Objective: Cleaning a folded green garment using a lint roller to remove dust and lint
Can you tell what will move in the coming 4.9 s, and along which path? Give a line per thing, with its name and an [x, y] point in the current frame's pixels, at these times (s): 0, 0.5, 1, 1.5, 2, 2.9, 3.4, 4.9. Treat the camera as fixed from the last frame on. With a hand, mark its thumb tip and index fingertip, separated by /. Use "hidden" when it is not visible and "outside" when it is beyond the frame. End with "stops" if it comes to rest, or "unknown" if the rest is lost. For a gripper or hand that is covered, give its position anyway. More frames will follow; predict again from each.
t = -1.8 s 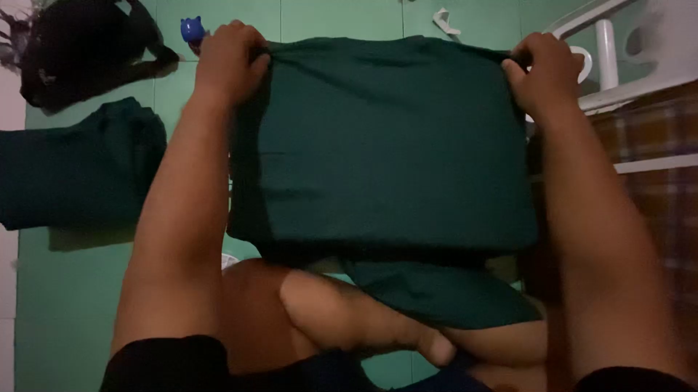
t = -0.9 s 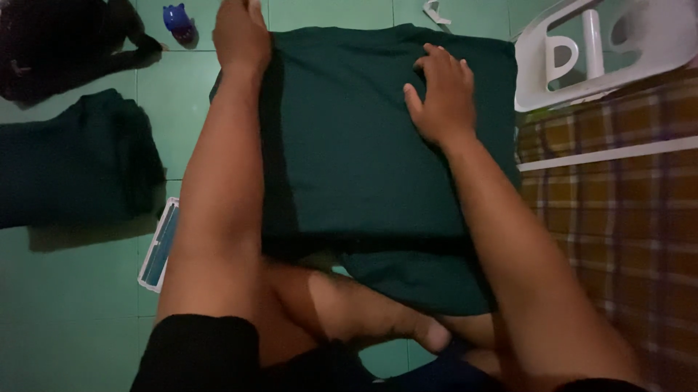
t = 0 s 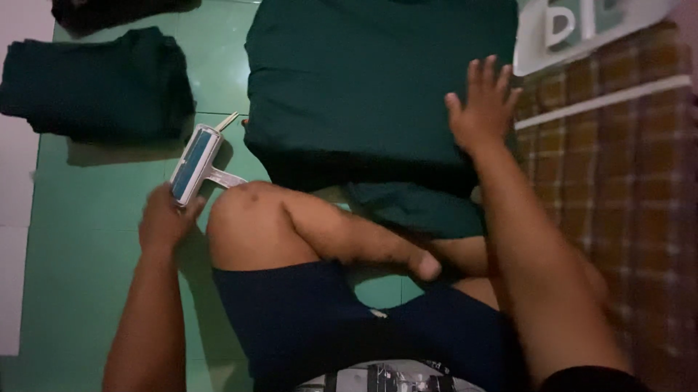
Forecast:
white lint roller: [202, 168] [202, 168] [202, 168] [202, 168] [202, 156] [466, 102] [412, 109] [480, 120]
left hand: [201, 201]/[180, 187] [216, 160]/[202, 157] [353, 114]/[344, 106] [183, 133]/[168, 106] [212, 182]/[191, 178] [429, 115]/[436, 87] [358, 96]/[342, 61] [326, 78]/[307, 43]
right hand: [450, 94]/[476, 59] [421, 149]/[432, 115] [421, 150]/[432, 117] [420, 150]/[432, 114] [421, 149]/[432, 115] [511, 119]/[445, 127] [462, 108]/[450, 106] [528, 113]/[529, 111]

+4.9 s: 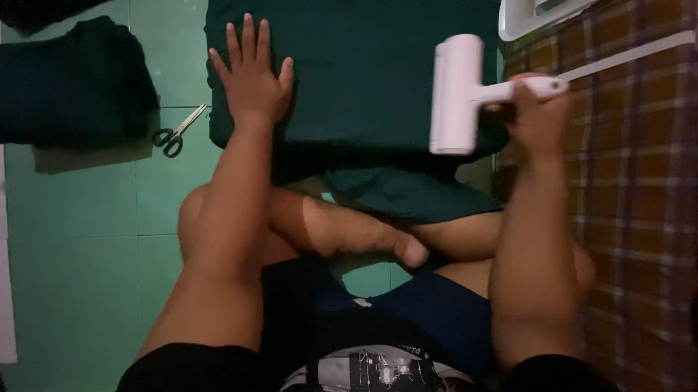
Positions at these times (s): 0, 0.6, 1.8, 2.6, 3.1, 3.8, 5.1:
white lint roller: [465, 95] [429, 91] outside [456, 56] [371, 88] [497, 83] [365, 104]
right hand: [515, 84]/[518, 82] [481, 78]/[474, 80] outside [508, 30]/[517, 35] [414, 73]/[417, 80] [552, 66]/[557, 69] [401, 84]/[402, 88]

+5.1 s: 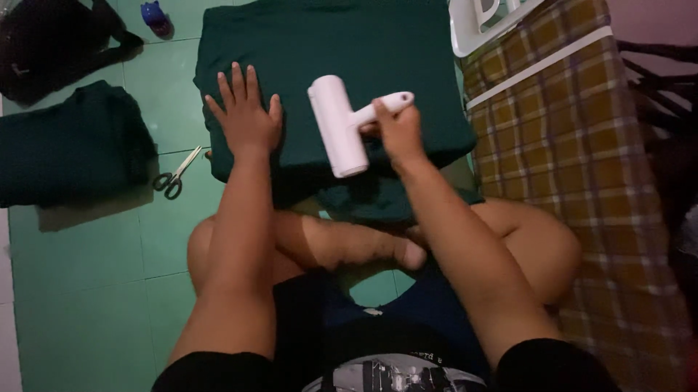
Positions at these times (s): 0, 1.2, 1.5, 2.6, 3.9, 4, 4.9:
white lint roller: [347, 123] [383, 100] [464, 94] [391, 51] [381, 117] [420, 107] [380, 66]
right hand: [375, 102]/[377, 106] [415, 76]/[418, 81] [506, 72]/[509, 79] [436, 20]/[441, 28] [411, 96]/[410, 95] [452, 86]/[454, 85] [412, 41]/[410, 49]

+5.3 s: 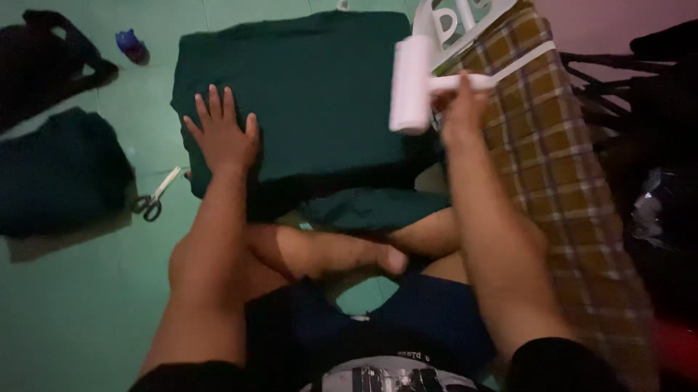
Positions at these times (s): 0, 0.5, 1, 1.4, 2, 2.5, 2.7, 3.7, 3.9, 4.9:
white lint roller: [420, 85] [358, 134] [433, 113] [329, 136] [343, 128] [433, 125] [449, 113] [415, 68] [323, 76] [344, 55]
left hand: [252, 115]/[226, 89] [278, 152]/[257, 125] [272, 147]/[254, 125] [274, 158]/[248, 130] [272, 152]/[248, 130] [273, 153]/[246, 129] [270, 152]/[245, 127] [268, 145]/[244, 127] [272, 148]/[257, 128] [264, 136]/[244, 114]
right hand: [463, 73]/[467, 75] [381, 115]/[386, 119] [478, 103]/[483, 105] [355, 114]/[359, 119] [375, 109]/[375, 117] [468, 106]/[475, 109] [492, 97]/[491, 101] [455, 52]/[455, 58] [354, 53]/[357, 62] [373, 27]/[373, 36]

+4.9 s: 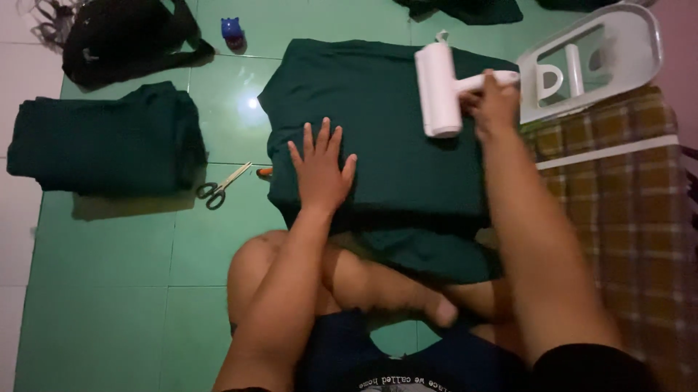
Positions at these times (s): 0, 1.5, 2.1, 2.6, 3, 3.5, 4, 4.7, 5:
white lint roller: [447, 89] [472, 145] [427, 151] [374, 154] [419, 120] [264, 75] [409, 129] [374, 138] [390, 169]
left hand: [354, 156]/[340, 128] [283, 159]/[269, 158] [397, 181]/[388, 173] [337, 134]/[332, 123] [371, 71]/[381, 94] [194, 37]/[201, 43] [351, 85]/[369, 102] [305, 98]/[328, 114] [329, 129]/[353, 147]
right hand: [488, 70]/[484, 78] [520, 160]/[514, 163] [421, 204]/[414, 203] [465, 130]/[472, 106] [461, 131]/[472, 103] stops

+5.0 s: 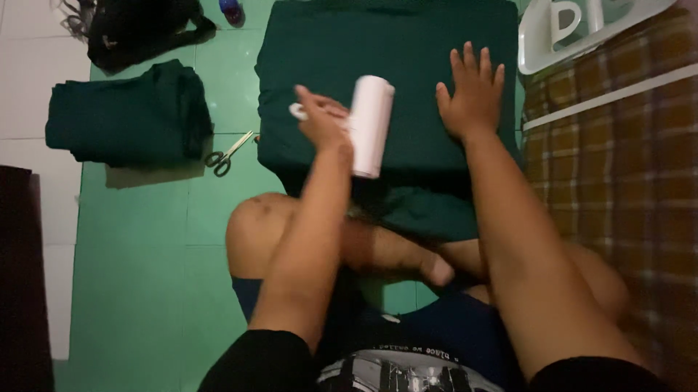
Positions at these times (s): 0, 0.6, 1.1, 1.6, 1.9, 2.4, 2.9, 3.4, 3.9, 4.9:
white lint roller: [364, 125] [340, 122] [222, 126] [372, 87] [322, 74] [302, 39] [303, 29] [372, 34] [276, 26] [229, 40]
left hand: [300, 87]/[325, 104] [267, 84]/[287, 101] [142, 108]/[172, 109] [303, 39]/[332, 58] [253, 41]/[276, 49] outside/[256, 8] outside/[263, 5] outside/[331, 3] outside [140, 3]/[165, 15]

